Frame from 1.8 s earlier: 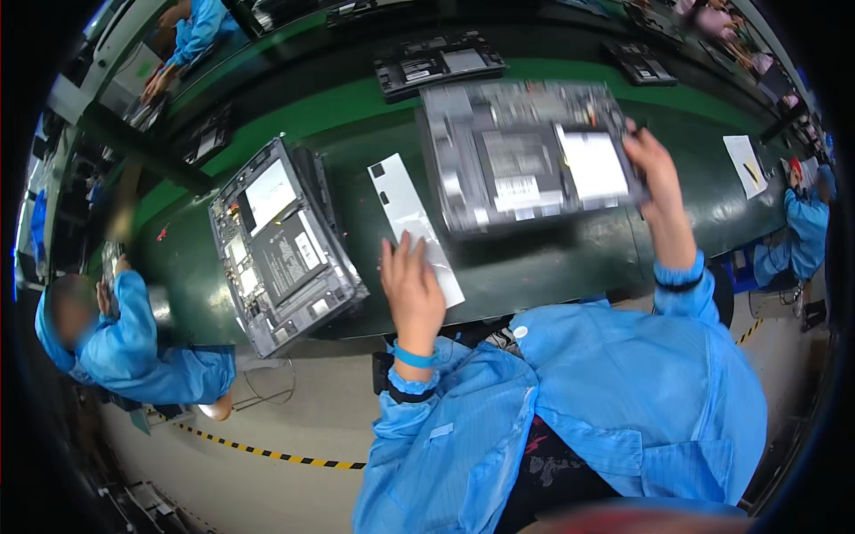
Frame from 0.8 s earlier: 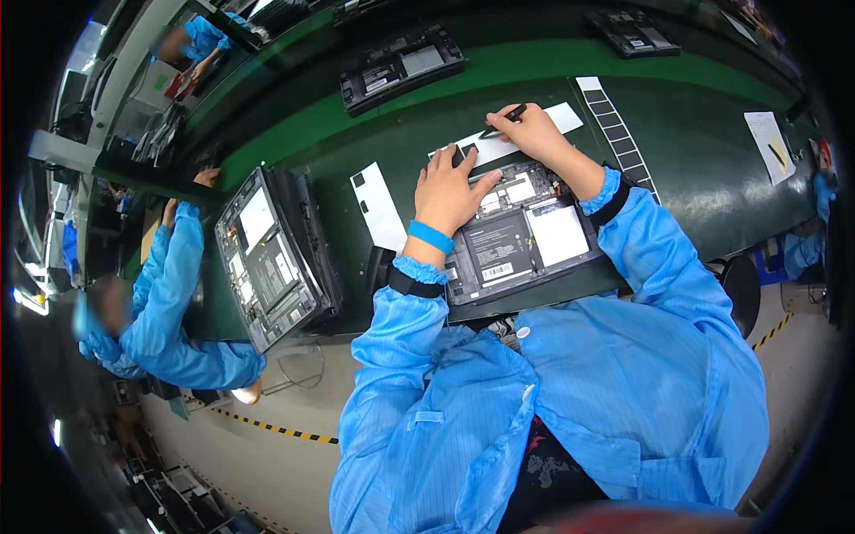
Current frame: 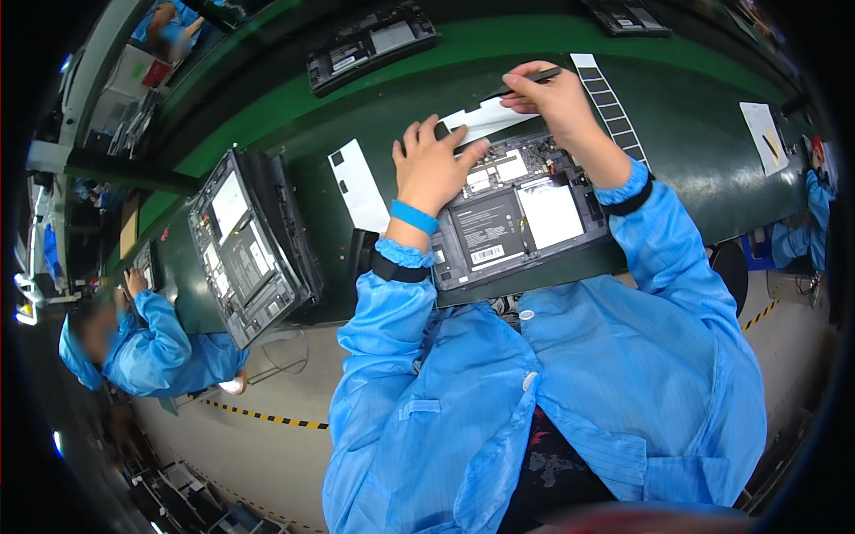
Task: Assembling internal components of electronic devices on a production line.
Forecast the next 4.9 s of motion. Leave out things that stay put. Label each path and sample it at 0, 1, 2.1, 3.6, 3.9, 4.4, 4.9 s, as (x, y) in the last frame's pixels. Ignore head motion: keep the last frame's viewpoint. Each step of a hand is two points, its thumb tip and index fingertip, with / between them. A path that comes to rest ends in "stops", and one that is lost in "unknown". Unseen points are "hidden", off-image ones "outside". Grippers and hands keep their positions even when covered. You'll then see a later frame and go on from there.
black tweezers: (524, 83) (545, 138) (497, 109) (421, 106) (504, 150) stops
left hand: (481, 148)/(460, 132) (494, 156)/(481, 165) (395, 208)/(374, 192) (371, 176)/(338, 163) (453, 221)/(446, 202) (474, 219)/(465, 205) (474, 219)/(465, 206)
right hand: (508, 78)/(509, 77) (529, 136)/(527, 135) (484, 103)/(477, 104) (408, 103)/(406, 101) (497, 144)/(492, 144) stops

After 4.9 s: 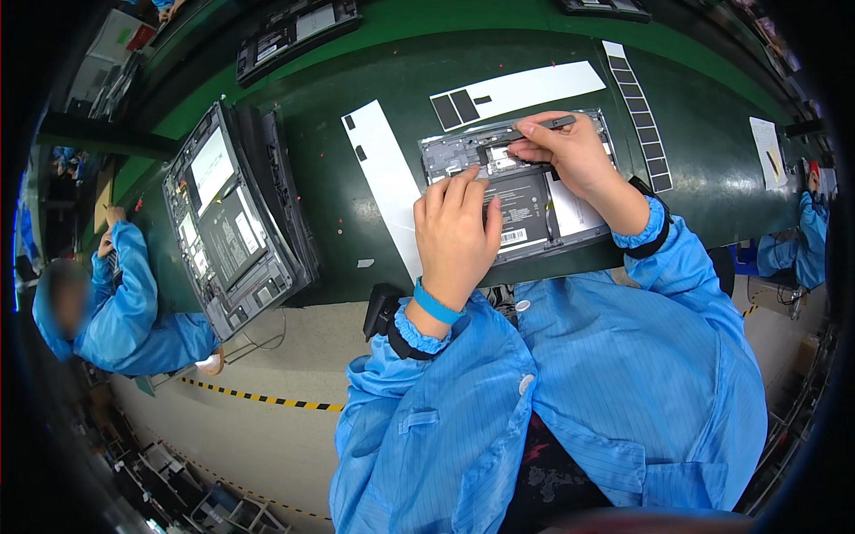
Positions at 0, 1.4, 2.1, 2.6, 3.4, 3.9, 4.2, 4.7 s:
black tweezers: (532, 129) (373, 88) (580, 92) (603, 121) (600, 126) (599, 127) (603, 115) (622, 124)
left hand: (493, 199)/(484, 184) (410, 156)/(378, 132) (447, 160)/(438, 135) (589, 209)/(588, 176) (587, 209)/(586, 194) (585, 212)/(587, 178) (582, 216)/(587, 172) (449, 251)/(437, 219)
right hand: (525, 125)/(516, 124) (361, 88)/(367, 88) (574, 82)/(565, 80) (602, 114)/(591, 111) (596, 119)/(589, 117) (596, 121)/(588, 117) (602, 107)/(587, 100) (629, 116)/(607, 112)

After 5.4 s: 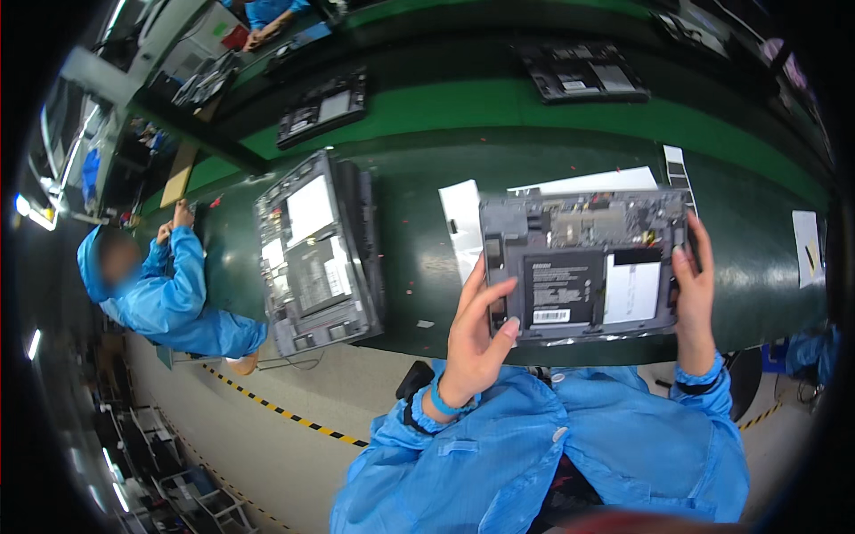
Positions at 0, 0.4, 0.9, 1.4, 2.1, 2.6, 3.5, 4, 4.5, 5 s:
open gray tablet chassis: (584, 264) (468, 73) (406, 87) stops
open gray tablet chassis: (323, 109) (323, 109) (308, 111) (298, 107) (611, 213) (582, 283) stops
black tweezers: hidden hidden hidden hidden hidden hidden (587, 180) (629, 217) (630, 222) (626, 228)
left hand: (511, 321)/(507, 277) (479, 284)/(465, 257) (484, 288)/(471, 260) (491, 290)/(478, 261) (462, 285)/(457, 256) (528, 260)/(519, 240) (561, 224)/(543, 195) (565, 236)/(557, 240) (572, 230)/(563, 237) (572, 232)/(562, 240)
right hand: (678, 247)/(688, 213) (522, 38)/(535, 27) (353, 82)/(366, 79) (335, 73)/(339, 68) (706, 223)/(705, 196) (658, 202)/(638, 207) (582, 174)/(581, 174) (624, 212)/(616, 210) (622, 217)/(618, 214) (617, 224)/(614, 220)

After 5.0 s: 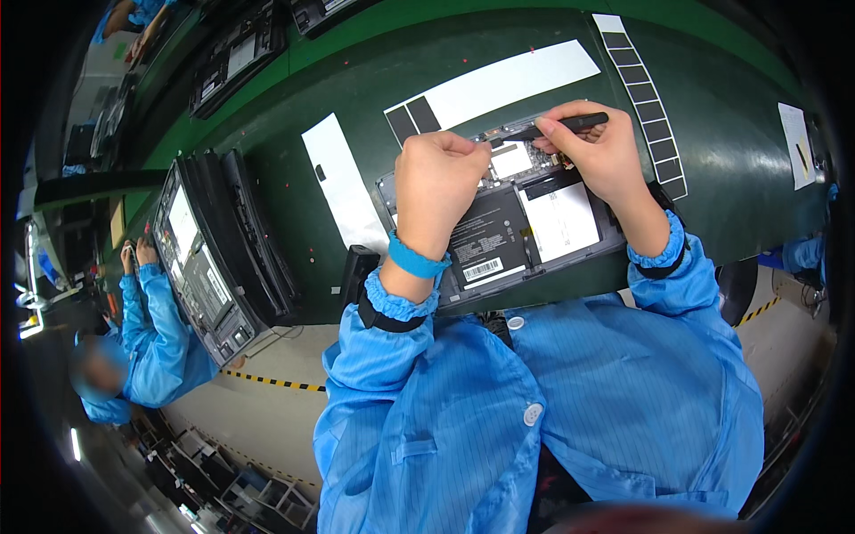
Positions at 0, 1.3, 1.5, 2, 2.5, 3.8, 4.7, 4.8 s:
black tweezers: (557, 127) (598, 102) (635, 208) (650, 326) hidden (690, 91) (543, 91) (507, 96)
nearly empty white backing strip: (343, 184) (364, 215) (384, 282) (653, 321) hidden hidden hidden hidden
white strip full of black pads: (643, 103) (643, 103) (643, 103) (643, 103) (643, 103) (630, 73) (314, 283) (356, 264)
left hand: (482, 145)/(474, 156) (379, 255)/(356, 230) (413, 319)/(407, 314) (515, 331)/(512, 332) (483, 311)/(468, 319) (455, 360)/(452, 368) (344, 219)/(353, 207) (350, 216)/(351, 213)
right hand: (543, 124)/(539, 119) (610, 88)/(580, 86) (563, 336)/(547, 266) (650, 332)/(649, 318) (603, 218)/(605, 213) (636, 116)/(665, 77) (385, 293)/(373, 270) (398, 275)/(392, 241)

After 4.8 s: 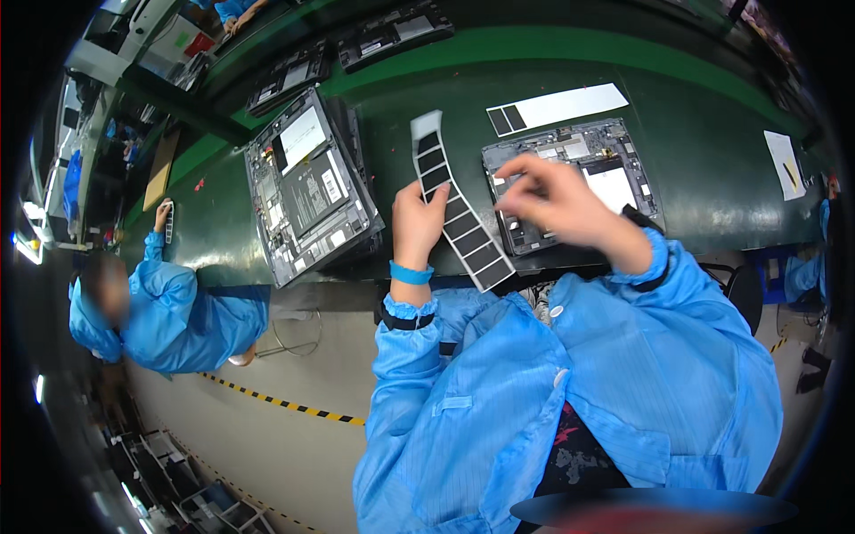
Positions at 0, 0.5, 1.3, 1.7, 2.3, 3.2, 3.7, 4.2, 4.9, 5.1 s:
black tweezers: (572, 108) (475, 113) (469, 120) (477, 118) (476, 119) (572, 134) (569, 132) (570, 131) (469, 117) (466, 117)
left hand: (442, 182)/(440, 184) (468, 185)/(446, 154) (468, 174)/(442, 145) (469, 173)/(441, 144) (469, 173)/(442, 142) (525, 202)/(524, 172) (527, 208)/(526, 178) (558, 209)/(546, 166) (463, 168)/(436, 146) (466, 173)/(429, 145)
right hand: (507, 195)/(499, 178) (465, 99)/(456, 118) (456, 121)/(462, 122) (463, 120)/(469, 123) (463, 121)/(462, 120) (560, 132)/(555, 135) (556, 129)/(553, 130) (557, 128)/(554, 130) (452, 119)/(458, 121) (449, 120)/(457, 122)

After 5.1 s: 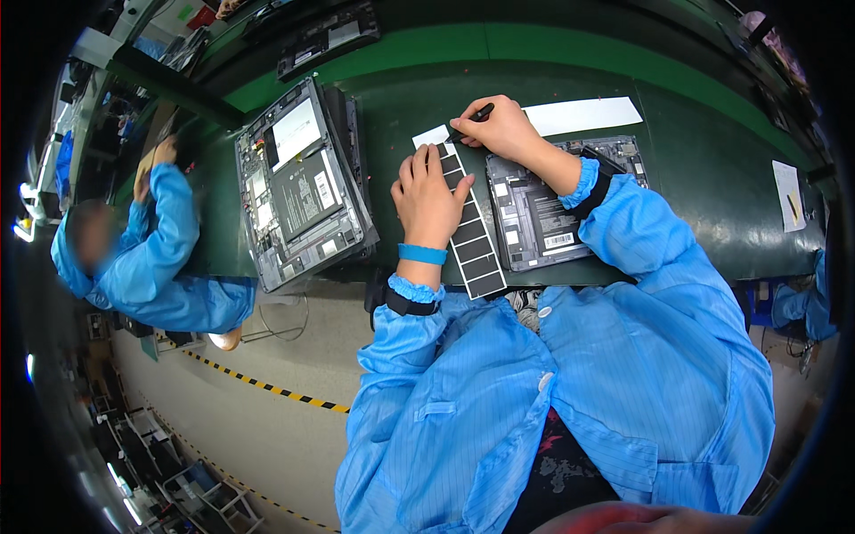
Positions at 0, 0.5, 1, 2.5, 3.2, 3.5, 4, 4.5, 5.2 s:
open gray tablet chassis: (568, 203) (568, 203) (568, 203) (568, 203) (568, 202) (589, 161) (485, 16) (460, 20) (460, 20)
open gray tablet chassis: (327, 40) (327, 40) (327, 40) (327, 40) (327, 40) (327, 40) (327, 40) (267, 63) outside
black tweezers: (472, 121) (465, 128) (648, 139) (641, 152) (655, 182) hidden hidden hidden hidden
left hand: (467, 180)/(430, 147) (465, 179)/(428, 149) (488, 168)/(487, 155) (632, 245)/(624, 180) (510, 251)/(498, 227) (509, 252)/(506, 213) (477, 228)/(454, 194) (490, 235)/(465, 198) (450, 220)/(446, 194)
right hand: (454, 124)/(461, 126) (449, 132)/(450, 126) (631, 130)/(623, 129) (631, 144)/(625, 144) (646, 201)/(649, 181) (682, 160)/(683, 142) (497, 10)/outside (308, 42)/(325, 27) outside

